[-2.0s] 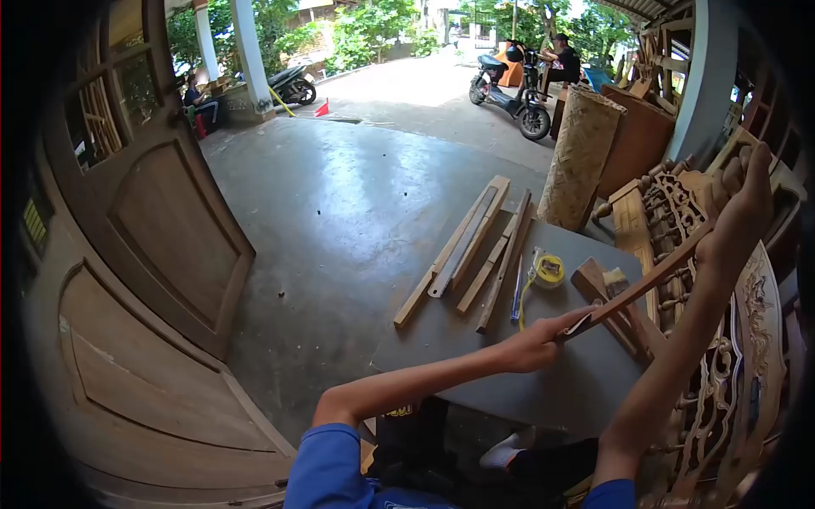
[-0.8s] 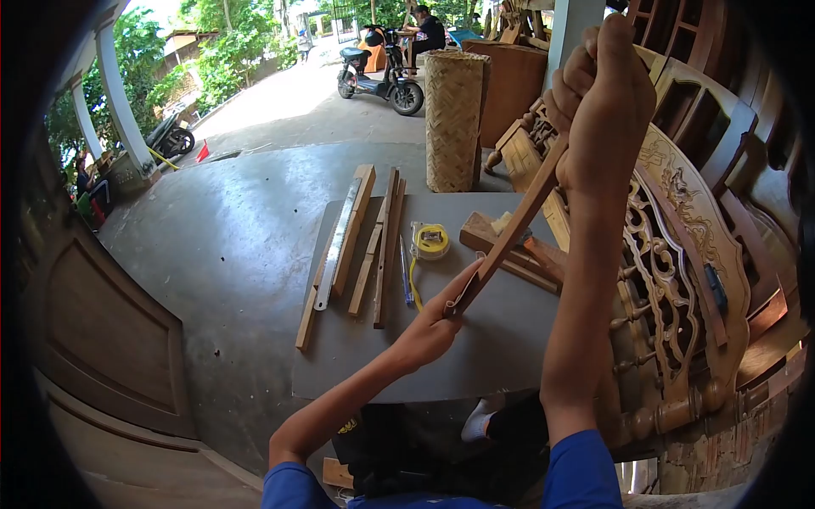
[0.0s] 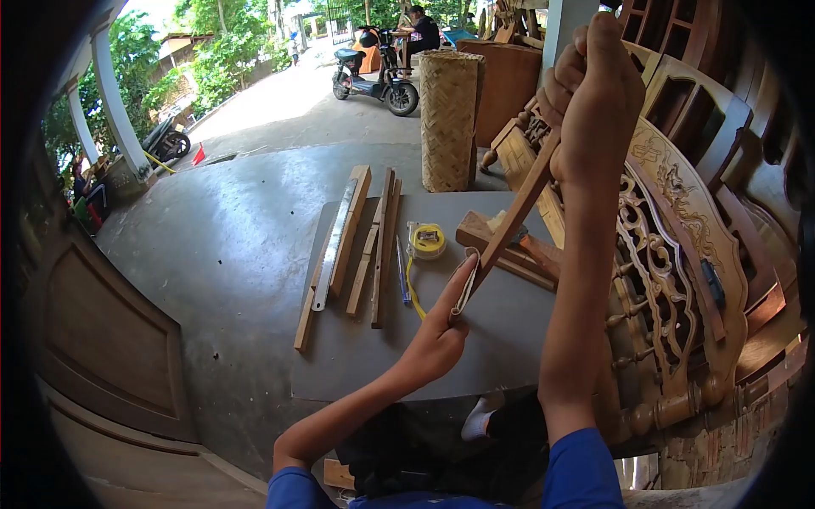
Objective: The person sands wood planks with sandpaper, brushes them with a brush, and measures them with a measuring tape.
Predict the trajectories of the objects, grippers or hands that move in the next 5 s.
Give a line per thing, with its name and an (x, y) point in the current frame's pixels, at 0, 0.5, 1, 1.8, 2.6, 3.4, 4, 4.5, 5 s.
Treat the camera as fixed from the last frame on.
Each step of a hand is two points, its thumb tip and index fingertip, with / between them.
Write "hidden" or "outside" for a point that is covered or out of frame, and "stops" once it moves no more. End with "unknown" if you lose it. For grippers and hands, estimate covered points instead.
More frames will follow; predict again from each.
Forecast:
thin reddish wooden strip: (523, 201) (524, 203) (519, 202) (518, 202) (509, 216) (513, 225) (507, 210) (515, 218) (514, 208)
left hand: (458, 327)/(473, 256) (474, 324)/(474, 255) (463, 309)/(469, 255) (461, 297)/(477, 261) (451, 306)/(474, 264) (448, 314)/(477, 265) (448, 311)/(470, 243) (446, 317)/(473, 264) (452, 324)/(467, 253)
right hand: (606, 22)/(572, 51) (615, 25)/(569, 45) (628, 5)/(570, 0) (649, 17)/(580, 3) (626, 33)/(569, 15) (636, 34)/(586, 50) (603, 16)/(565, 39) (623, 27)/(588, 49) (605, 24)/(574, 47)

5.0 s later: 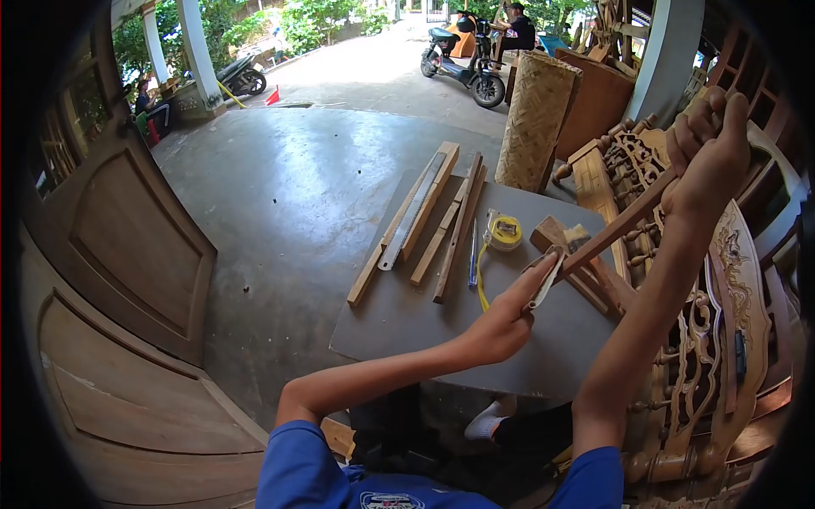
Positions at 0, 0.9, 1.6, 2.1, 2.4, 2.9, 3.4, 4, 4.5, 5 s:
thin reddish wooden strip: (623, 223) (622, 224) (611, 207) (611, 220) (599, 219) (601, 228) (647, 309) (648, 240) (654, 361) (651, 250)
folded brown sandpaper: (548, 279) (537, 282) (538, 254) (532, 283) (529, 283) (529, 291) (549, 328) (553, 261) (542, 353) (549, 265)
left hand: (519, 318)/(554, 253) (516, 313)/(550, 258) (515, 286)/(538, 230) (510, 317)/(542, 256) (521, 306)/(548, 258) (552, 309)/(522, 310) (540, 354)/(522, 338) (555, 263)/(544, 264) (532, 378)/(517, 367) (551, 270)/(540, 265)
right hand: (731, 92)/(704, 100) (737, 95)/(705, 98) (727, 105)/(692, 116) (717, 86)/(696, 97) (706, 64)/(682, 80) (740, 92)/(714, 107) unknown

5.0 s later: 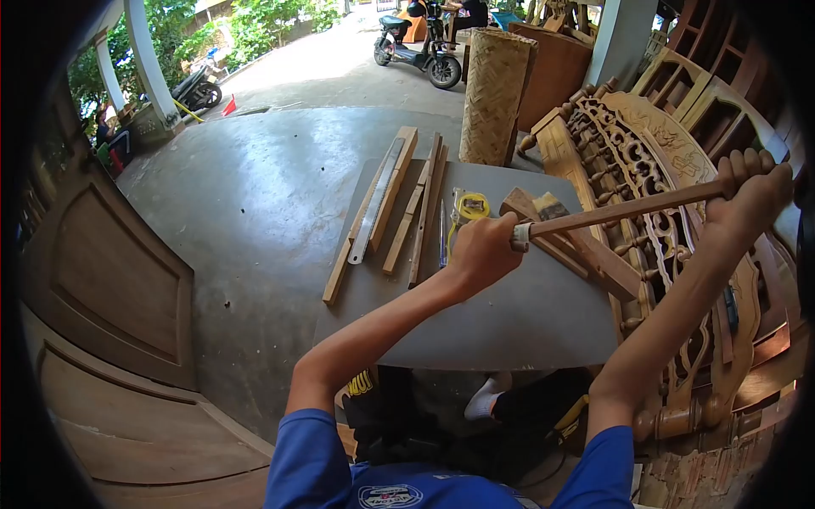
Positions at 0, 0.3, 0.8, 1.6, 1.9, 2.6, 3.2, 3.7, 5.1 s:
thin reddish wooden strip: (624, 210) (622, 230) (608, 233) (618, 195) (617, 201) (612, 205) (627, 181) (624, 167) (586, 212)
folded brown sandpaper: (521, 237) (512, 265) (465, 237) (547, 254) (550, 259) (529, 277) (579, 234) (590, 212) (533, 266)
left hand: (523, 242)/(511, 238) (528, 285)/(510, 272) (477, 248)/(481, 235) (527, 285)/(559, 228) (525, 291)/(552, 238) (518, 289)/(541, 243) (552, 269)/(578, 202) (563, 253)/(584, 179) (525, 290)/(536, 234)
right hand: (775, 151)/(763, 165) (770, 139)/(758, 157) (751, 113)/(734, 128) unknown

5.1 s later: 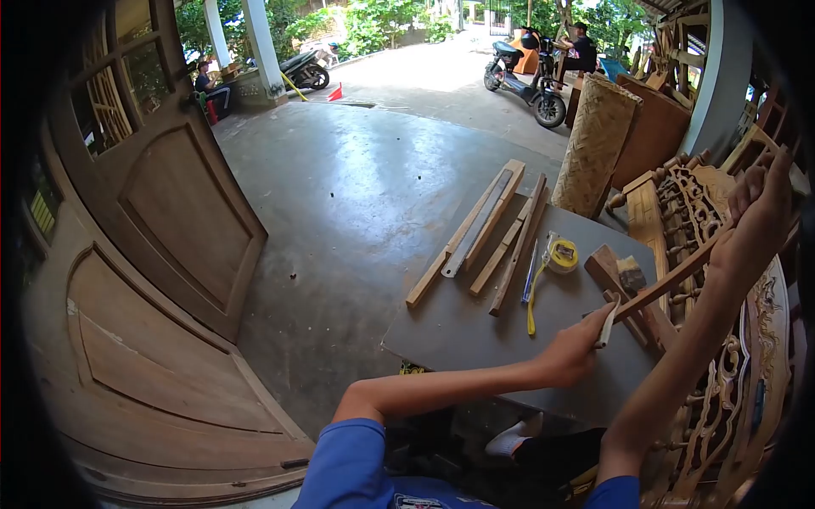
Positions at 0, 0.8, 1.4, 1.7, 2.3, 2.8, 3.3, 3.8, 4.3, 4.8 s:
thin reddish wooden strip: (667, 282) (690, 277) (674, 253) (666, 243) (651, 247) (641, 239) (654, 264) (637, 261) (626, 247) (610, 244)
folded brown sandpaper: (606, 322) (639, 308) (621, 285) (605, 279) (622, 304) (605, 317) (669, 292) (637, 290) (590, 293) (573, 304)
left hand: (593, 342)/(617, 293) (635, 322)/(658, 280) (625, 311)/(633, 282) (704, 105)/(710, 84) unknown
right hand: (777, 150)/(755, 151) (790, 172)/(766, 160) (628, 293)/(628, 272) (617, 287)/(621, 272) (620, 310)/(637, 303) (590, 319)/(617, 273) (628, 296)/(631, 274) (612, 283)/(614, 250) (566, 291)/(582, 262) (561, 301)/(574, 274)

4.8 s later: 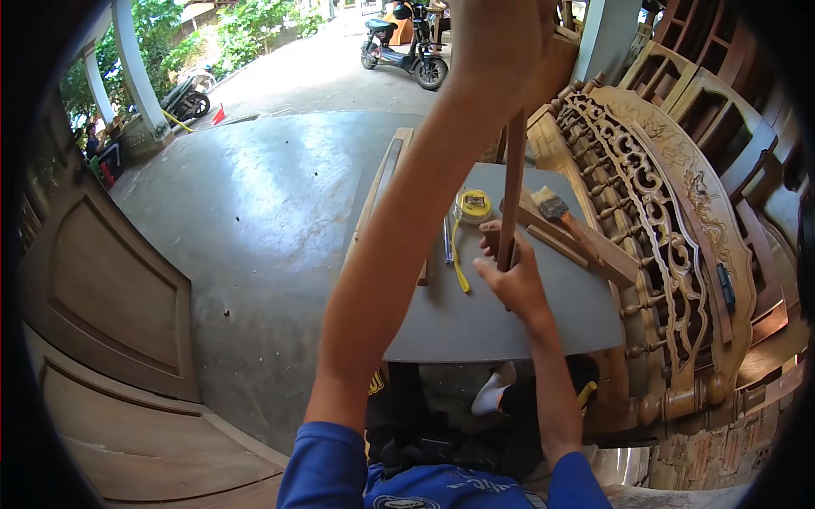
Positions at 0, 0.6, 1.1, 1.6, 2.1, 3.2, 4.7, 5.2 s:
thin reddish wooden strip: (513, 178) (524, 207) (532, 196) (516, 168) (539, 181) (544, 201) hidden (409, 214)
folded brown sandpaper: (498, 249) (568, 154) (557, 205) (507, 246) (521, 245) (518, 262) hidden (577, 270)
left hand: outside outside/(581, 3) outside/(596, 8) outside outside outside unknown
right hand: (484, 250)/(489, 220) (504, 161)/(518, 114) (498, 211)/(507, 179) (473, 245)/(495, 199) (510, 257)/(515, 200) (513, 276)/(519, 216) unknown

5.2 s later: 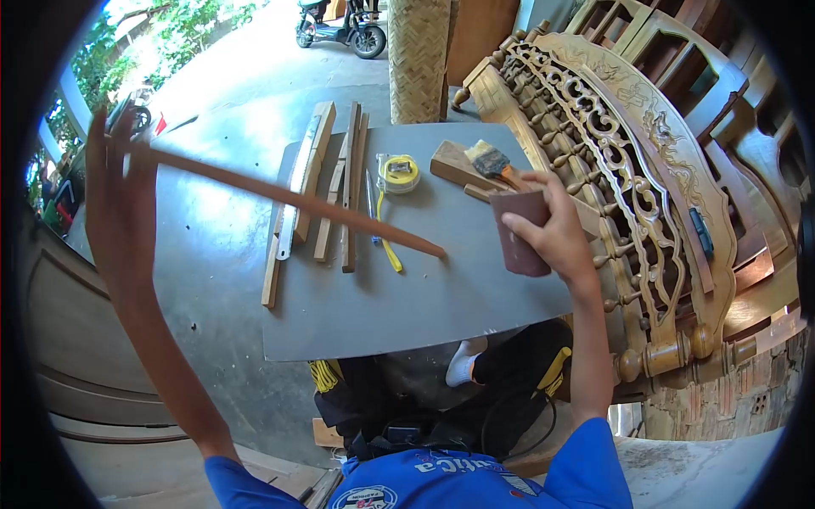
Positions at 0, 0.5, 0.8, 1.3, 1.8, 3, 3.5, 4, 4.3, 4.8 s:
thin reddish wooden strip: (306, 202) (347, 298) (397, 293) (419, 319) (451, 290) (481, 265) (430, 194) (418, 179) (427, 183) (413, 179)
folded brown sandpaper: (522, 232) (429, 223) stops
wooden-handled paintbrush: (502, 169) (502, 169) (502, 166) (573, 267) (568, 267) (482, 186) (403, 71) (345, 75) (361, 79) (363, 83)
left hand: (119, 147)/(110, 113) (235, 348)/(232, 332) (294, 356)/(294, 338) (292, 355)/(295, 337) (350, 325)/(347, 311) (350, 134)/(364, 122) (330, 139)/(341, 136) (344, 148)/(349, 129) (349, 152)/(363, 139) (348, 153)/(360, 136)
right hand: (508, 217)/(517, 187) (527, 215)/(533, 175) (549, 187)/(550, 168) (617, 245)/(612, 231) (553, 270)/(553, 256) (441, 209)/(436, 193) (355, 91)/(350, 68) (306, 114)/(305, 100) (323, 93)/(333, 97) (321, 78)/(344, 96)

